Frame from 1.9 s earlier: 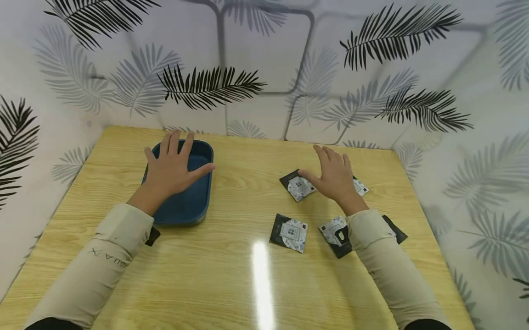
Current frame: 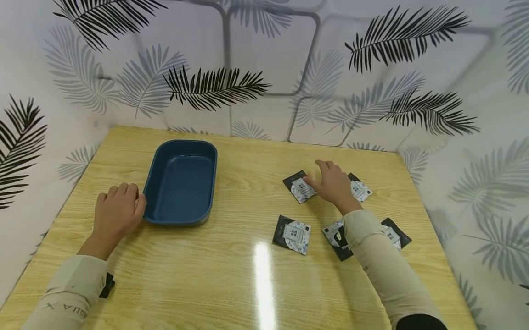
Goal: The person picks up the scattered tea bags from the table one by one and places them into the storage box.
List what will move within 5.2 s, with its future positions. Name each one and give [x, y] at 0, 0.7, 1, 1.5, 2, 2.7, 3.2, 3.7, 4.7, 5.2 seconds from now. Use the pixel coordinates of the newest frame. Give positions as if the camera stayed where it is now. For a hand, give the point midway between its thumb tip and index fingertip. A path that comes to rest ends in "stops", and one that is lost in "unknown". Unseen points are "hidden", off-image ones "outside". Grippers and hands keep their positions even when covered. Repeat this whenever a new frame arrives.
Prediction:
black and white tea bag packet: [299, 187] [299, 187] [299, 187] [299, 186] [300, 187] [301, 183] [302, 185] [301, 186] [299, 177] [297, 176]
right hand: [308, 169] [306, 178] [306, 179] [305, 182] [305, 183] [306, 179] [309, 178] [310, 177] [308, 168] [308, 168]

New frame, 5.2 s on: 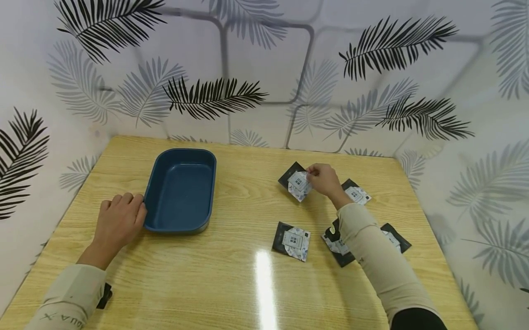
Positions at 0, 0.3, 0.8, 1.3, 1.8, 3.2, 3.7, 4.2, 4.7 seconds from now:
black and white tea bag packet: [295, 182] [294, 181] [293, 178] [290, 173] [289, 171] [277, 170] [274, 172] [270, 171] [266, 170]
right hand: [306, 174] [305, 172] [303, 170] [300, 166] [300, 164] [289, 162] [285, 163] [281, 162] [279, 162]

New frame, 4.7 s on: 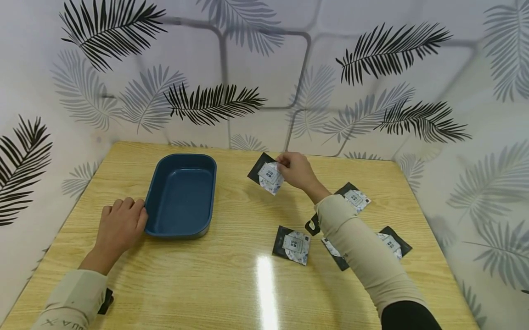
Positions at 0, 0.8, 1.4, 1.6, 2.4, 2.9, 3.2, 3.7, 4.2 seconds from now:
black and white tea bag packet: [266, 173] [262, 175] [256, 173] [251, 173] [242, 178] [234, 180] [227, 183] [220, 187] [207, 190]
right hand: [278, 165] [274, 166] [268, 166] [265, 166] [256, 168] [248, 169] [240, 171] [233, 174] [221, 176]

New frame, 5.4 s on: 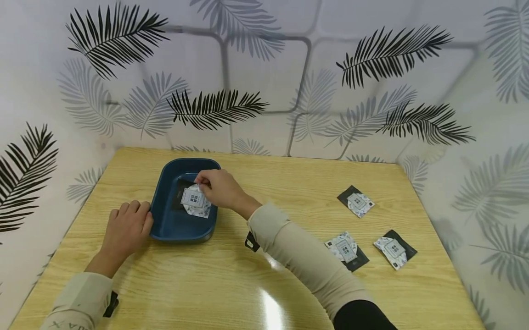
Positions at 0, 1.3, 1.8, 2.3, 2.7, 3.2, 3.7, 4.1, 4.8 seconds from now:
black and white tea bag packet: [193, 199] [191, 208] [191, 210] [189, 214] [189, 217] [187, 221] stops
right hand: [205, 184] [201, 192] [202, 195] [201, 197] [199, 201] [200, 205] stops

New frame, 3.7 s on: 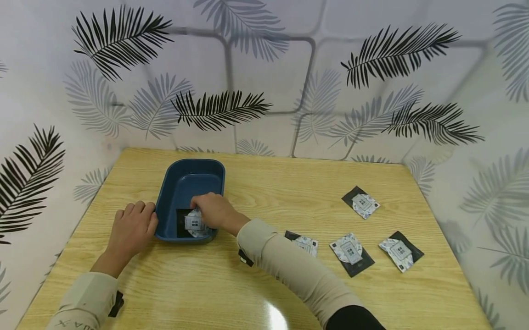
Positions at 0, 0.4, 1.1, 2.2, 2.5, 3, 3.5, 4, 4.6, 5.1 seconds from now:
right hand: [205, 207] [205, 207] [205, 206] [212, 201] [220, 199] [232, 198] [251, 198] [272, 204] [298, 217] [304, 228]

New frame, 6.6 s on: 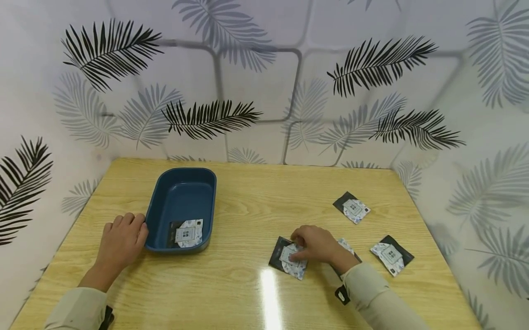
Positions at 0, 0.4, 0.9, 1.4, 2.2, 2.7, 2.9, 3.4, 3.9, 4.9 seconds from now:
black and white tea bag packet: [288, 258] [289, 258] [290, 256] [289, 255] [288, 247] [289, 243] [288, 244] [283, 235] [280, 231] [276, 223]
right hand: [290, 242] [291, 245] [292, 242] [292, 236] [292, 228] [292, 225] [293, 224] [290, 217] [287, 214] [282, 207]

